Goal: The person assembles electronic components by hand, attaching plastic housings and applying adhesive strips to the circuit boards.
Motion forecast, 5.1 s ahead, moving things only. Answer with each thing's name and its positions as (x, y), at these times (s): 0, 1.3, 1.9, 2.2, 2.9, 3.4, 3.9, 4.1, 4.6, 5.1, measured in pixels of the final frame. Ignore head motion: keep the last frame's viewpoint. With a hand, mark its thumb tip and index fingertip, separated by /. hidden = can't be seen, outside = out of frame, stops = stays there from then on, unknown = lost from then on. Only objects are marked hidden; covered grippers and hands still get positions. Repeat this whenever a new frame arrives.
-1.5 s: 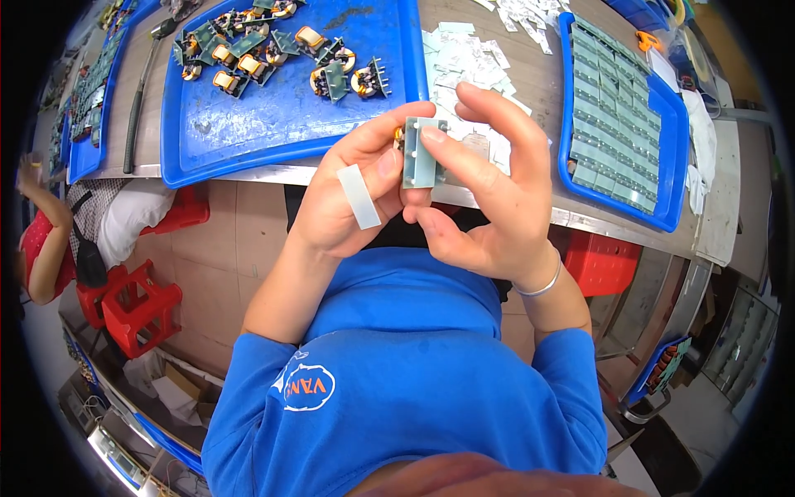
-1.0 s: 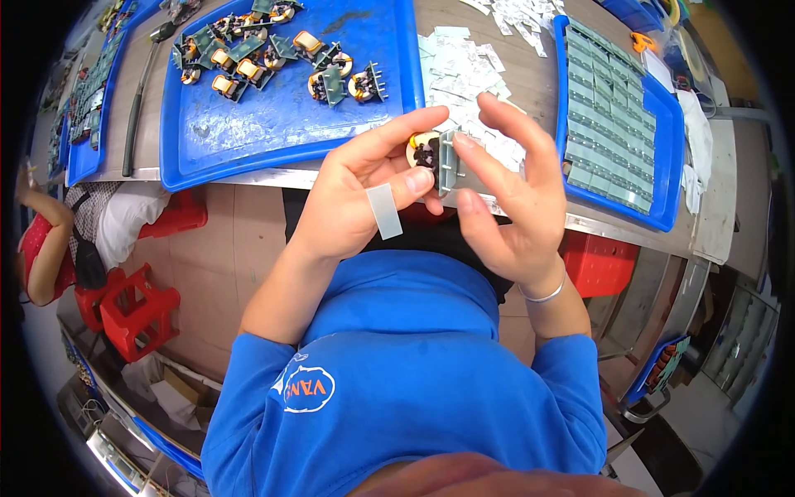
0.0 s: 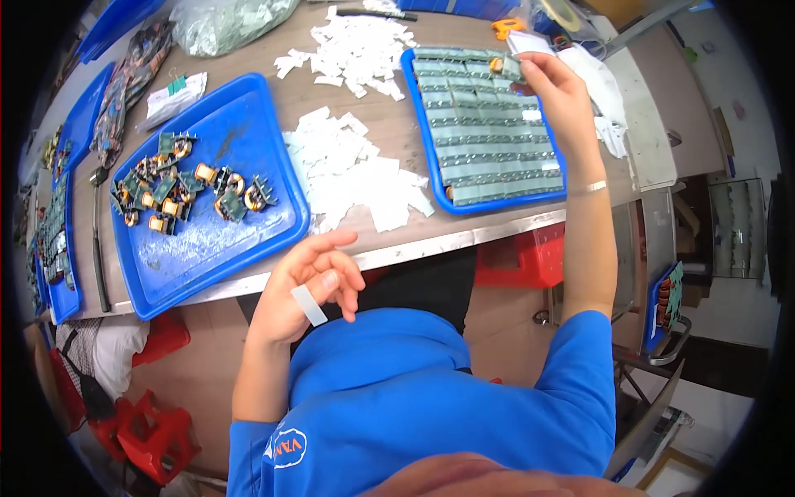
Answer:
green circuit board with copper coil: (230, 205) (230, 205) (230, 205) (237, 216) (297, 251) (310, 267) stops
pale green adhesive strip: (308, 304) (313, 297) (330, 291) (331, 285) (327, 263) (312, 267) stops
left hand: (334, 275)/(352, 237) (332, 270)/(347, 256) (230, 216)/(214, 200) (249, 220)/(230, 196) (258, 247)/(290, 219) (272, 255)/(305, 218) (274, 253)/(306, 216) (274, 253)/(306, 216) (275, 253)/(309, 219) (273, 254)/(306, 223)
right hand: (521, 69)/(511, 64) (339, 317)/(299, 273) (346, 312)/(312, 267) (348, 307)/(316, 259) (336, 291)/(314, 227) (322, 287)/(301, 235) (318, 284)/(296, 231) (318, 285)/(295, 232) (320, 287)/(297, 231) (315, 292)/(303, 229)

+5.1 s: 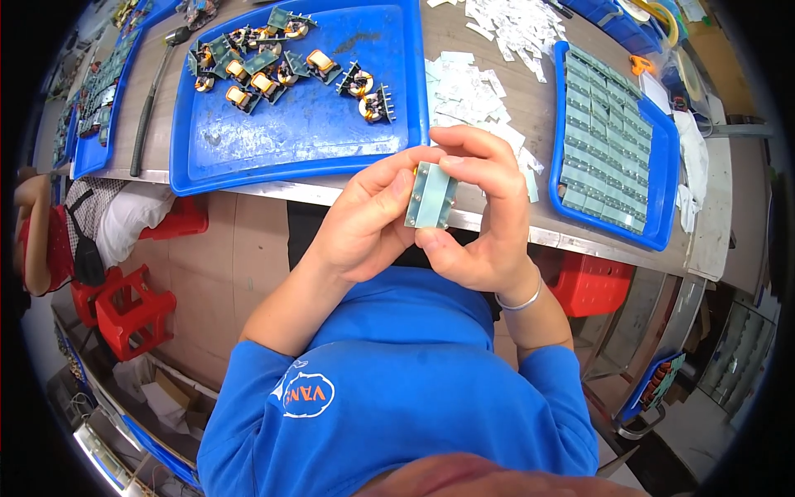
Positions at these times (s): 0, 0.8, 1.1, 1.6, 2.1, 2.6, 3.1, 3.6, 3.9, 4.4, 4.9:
green circuit board with copper coil: (431, 196) (405, 143) (460, 197) (646, 109) hidden hidden hidden hidden hidden hidden hidden
pale green adhesive strip: (432, 196) (415, 140) hidden hidden hidden hidden hidden hidden hidden hidden hidden
pale green adhesive strip: hidden hidden hidden hidden hidden hidden hidden (436, 181) (441, 187) (432, 175) (401, 157)
left hand: (390, 170)/(440, 154) (368, 129)/(408, 119) (397, 133)/(444, 124) (353, 102)/(382, 96) (357, 110)/(386, 106) (372, 171)/(399, 166) (441, 224)/(456, 203) (428, 195)/(435, 167) (427, 190)/(442, 169) (422, 183)/(431, 158) (385, 152)/(402, 129)
right hand: (420, 230)/(451, 159) (445, 227)/(430, 199) (490, 195)/(477, 174) (658, 105)/(653, 102) (638, 104)/(638, 92) (524, 172)/(532, 159) (471, 221)/(468, 206) (448, 202)/(451, 190) (449, 188)/(444, 183) (446, 173)/(443, 174) (548, 49)/(552, 27)

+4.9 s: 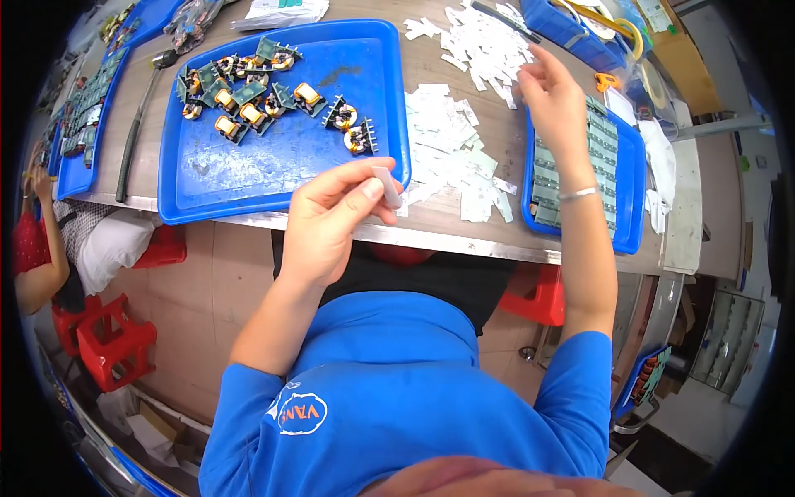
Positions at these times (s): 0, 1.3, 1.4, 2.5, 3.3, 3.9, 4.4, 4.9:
green circuit board with copper coil: (360, 138) (360, 138) (360, 138) (411, 200) (423, 211) (422, 206) (419, 206) (405, 194)
pale green adhesive strip: (388, 186) (423, 227) (424, 221) (442, 227) (427, 213) (424, 207) (421, 207) (406, 195)
left hand: (374, 182)/(388, 160) (417, 222)/(413, 227) (407, 207)/(403, 200) (375, 191)/(411, 158) (395, 202)/(430, 163) (390, 198)/(428, 161) (388, 199)/(426, 160) (370, 177)/(425, 153)
right hand: (518, 77)/(522, 56) (427, 247)/(435, 201) (430, 241)/(442, 197) (424, 254)/(451, 188) (417, 239)/(437, 177) (415, 233)/(433, 171) (414, 232)/(432, 169) (398, 261)/(434, 165)

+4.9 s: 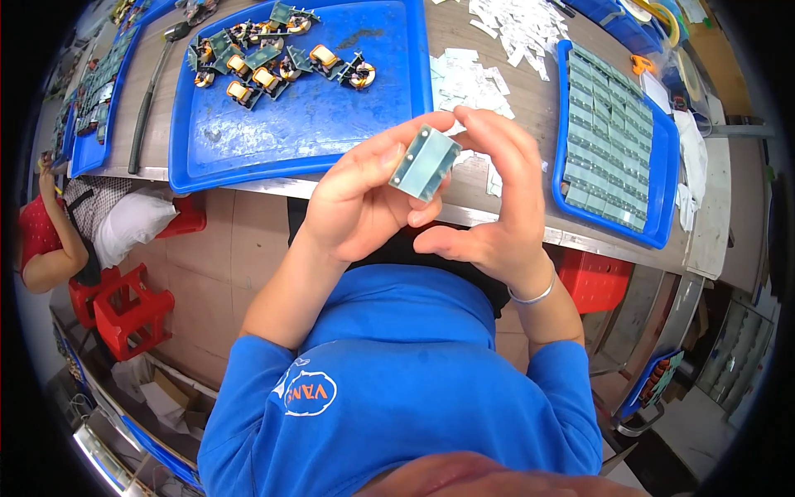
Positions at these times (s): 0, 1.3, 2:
green circuit board with copper coil: (425, 163) (575, 137) (646, 101)
pale green adhesive strip: (426, 164) (574, 144) (646, 100)
left hand: (386, 142)/(448, 119) (412, 154)/(412, 96) (377, 121)/(387, 112)
right hand: (414, 237)/(457, 130) (597, 147)/(593, 132) (656, 99)/(652, 92)

